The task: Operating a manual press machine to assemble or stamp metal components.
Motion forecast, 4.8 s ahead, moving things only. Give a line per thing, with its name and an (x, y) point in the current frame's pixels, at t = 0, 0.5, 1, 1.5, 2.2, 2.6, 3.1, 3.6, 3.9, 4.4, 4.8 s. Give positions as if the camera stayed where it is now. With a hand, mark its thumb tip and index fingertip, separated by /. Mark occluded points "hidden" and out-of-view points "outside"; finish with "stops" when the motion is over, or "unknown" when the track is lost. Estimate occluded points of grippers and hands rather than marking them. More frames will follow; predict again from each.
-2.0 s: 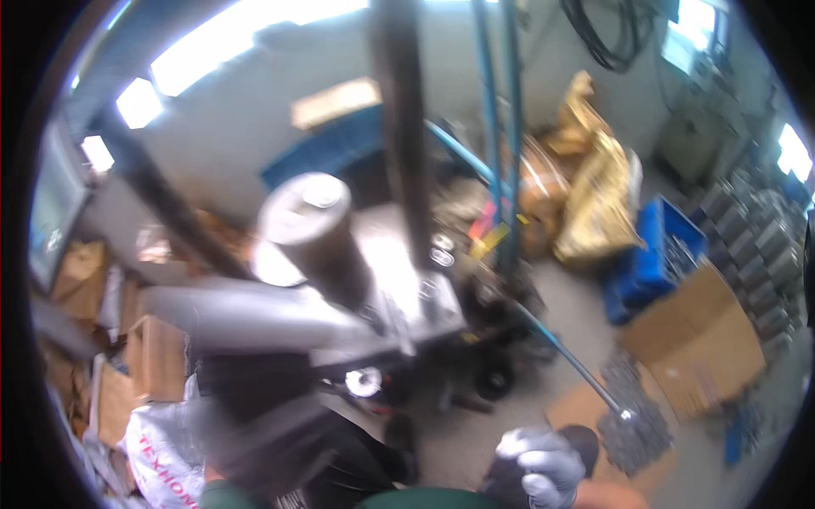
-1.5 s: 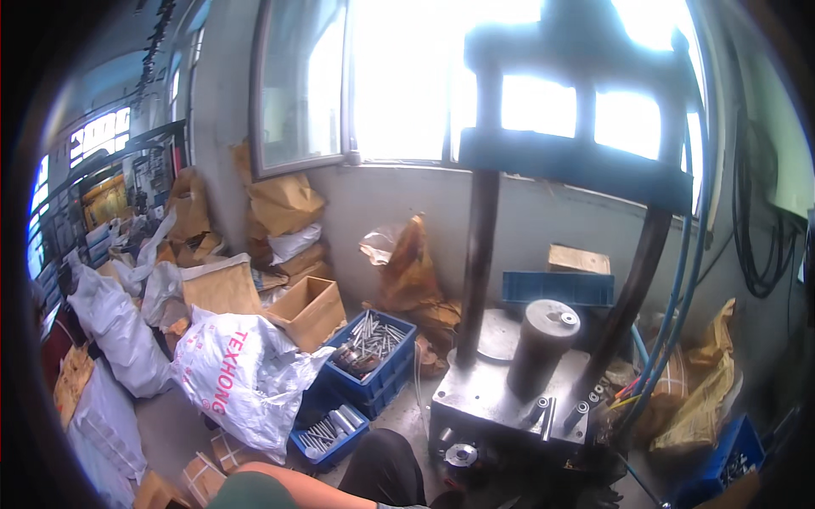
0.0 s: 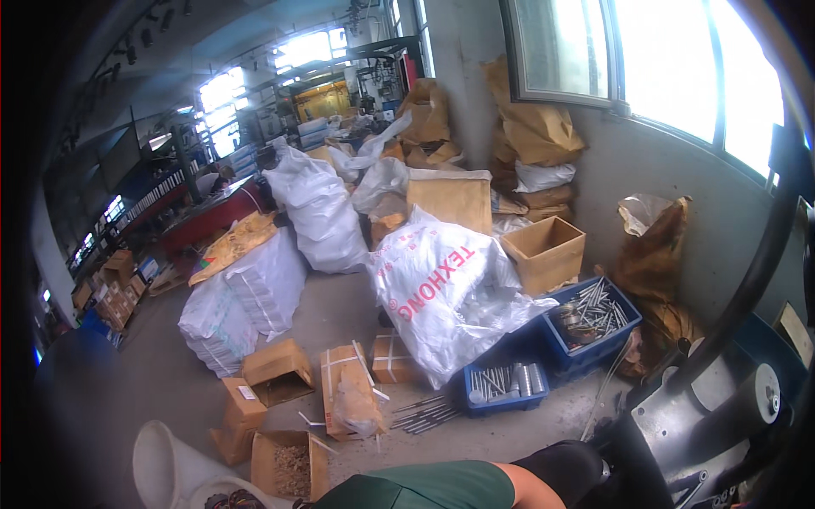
left hand: outside outside outside outside outside outside outside outside outside outside (642, 507)/outside
right hand: outside outside (536, 500)/(534, 498) (496, 471)/(498, 466) outside outside outside outside outside outside outside

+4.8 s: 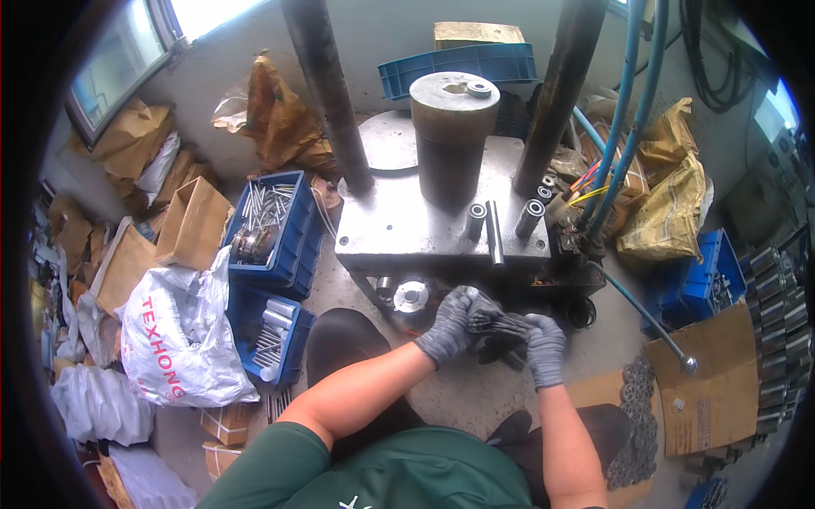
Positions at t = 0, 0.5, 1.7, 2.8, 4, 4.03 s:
dirty grey work glove: (490, 317) (333, 258) (243, 298) hidden hidden hidden
dirty grey work glove: hidden (569, 324) (495, 333) (488, 348) (469, 291) (469, 293)
left hand: (476, 286)/(478, 289) (307, 235)/(306, 235) (213, 276)/(218, 274) (489, 334)/(484, 332) (428, 271)/(431, 270) (425, 266)/(428, 266)
right hand: (534, 329)/(531, 317) (581, 316)/(579, 306) (516, 335)/(513, 330) (504, 347)/(492, 337) (583, 323)/(588, 320) (584, 324)/(588, 321)

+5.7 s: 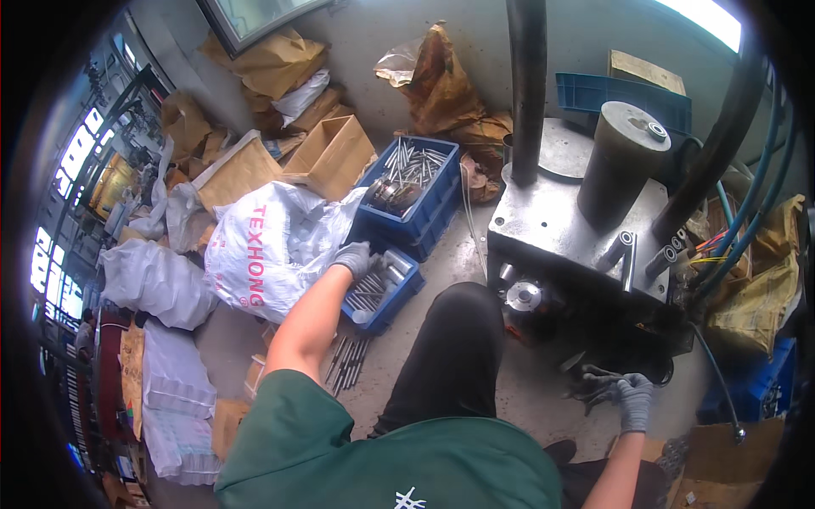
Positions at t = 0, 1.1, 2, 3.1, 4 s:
dirty grey work glove: (376, 268) (390, 288) stops
dirty grey work glove: (599, 386) (595, 374) (578, 376) hidden hidden
left hand: (357, 258)/(360, 244) (610, 358)/(610, 358) (585, 359)/(586, 356) (578, 339)/(580, 354) (571, 353)/(578, 347)
right hand: (615, 377)/(614, 378) (616, 383)/(617, 376) (585, 364)/(579, 377) (563, 371)/(571, 372) (547, 395)/(549, 396)

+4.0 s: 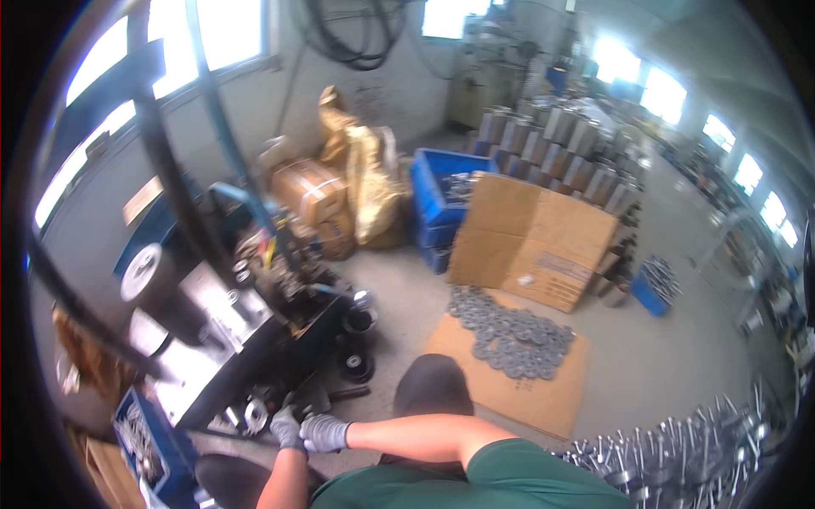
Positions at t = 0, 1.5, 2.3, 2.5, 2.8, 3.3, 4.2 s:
left hand: (288, 407)/(286, 398) (299, 408)/(304, 418) (301, 392)/(309, 390) (300, 386)/(308, 381) (315, 400)/(305, 404) (316, 403)/(306, 404) (265, 379)/(271, 379)
right hand: (307, 445)/(311, 442) (300, 397)/(306, 401) (303, 410)/(310, 411) (310, 414)/(310, 407) (302, 404)/(309, 409) (305, 419)/(310, 418) (282, 407)/(288, 406)

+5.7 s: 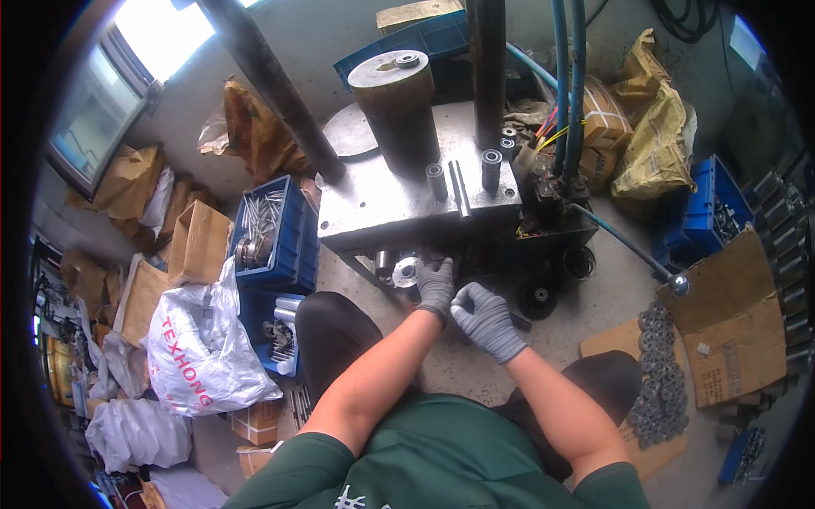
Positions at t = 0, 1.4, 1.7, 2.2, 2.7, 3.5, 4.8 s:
dirty grey work glove: (436, 274) (461, 292) (459, 297) (458, 316) (458, 337) hidden hidden
dirty grey work glove: hidden hidden hidden hidden hidden (469, 338) (482, 290)
left hand: (449, 259)/(448, 266) (469, 284)/(487, 254) (473, 288)/(493, 257) (481, 320)/(495, 291) (474, 338)/(487, 313) (479, 348)/(474, 344) (474, 278)/(472, 280)
right hand: (457, 305)/(461, 298) (483, 286)/(477, 292) (479, 289)/(473, 296) (488, 295)/(496, 291) (482, 319)/(486, 316) (505, 281)/(505, 277) (498, 290)/(499, 285)

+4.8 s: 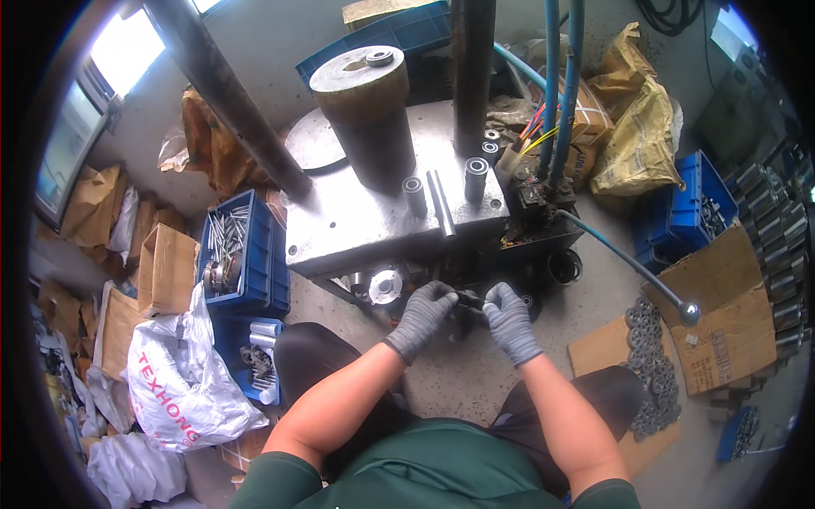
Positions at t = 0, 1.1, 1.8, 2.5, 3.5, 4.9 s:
dirty grey work glove: (467, 307) (486, 293) (474, 300) (500, 308) (495, 346) (503, 312)
left hand: (458, 296)/(455, 298) (480, 331)/(479, 318) (489, 338)/(487, 325) (500, 376)/(504, 367) (493, 345)/(487, 334) (496, 321)/(486, 313)
right hand: (484, 306)/(485, 300) (500, 303)/(486, 279) (479, 286)/(459, 288) (476, 283)/(464, 282) (489, 323)/(469, 309) (487, 288)/(483, 287)

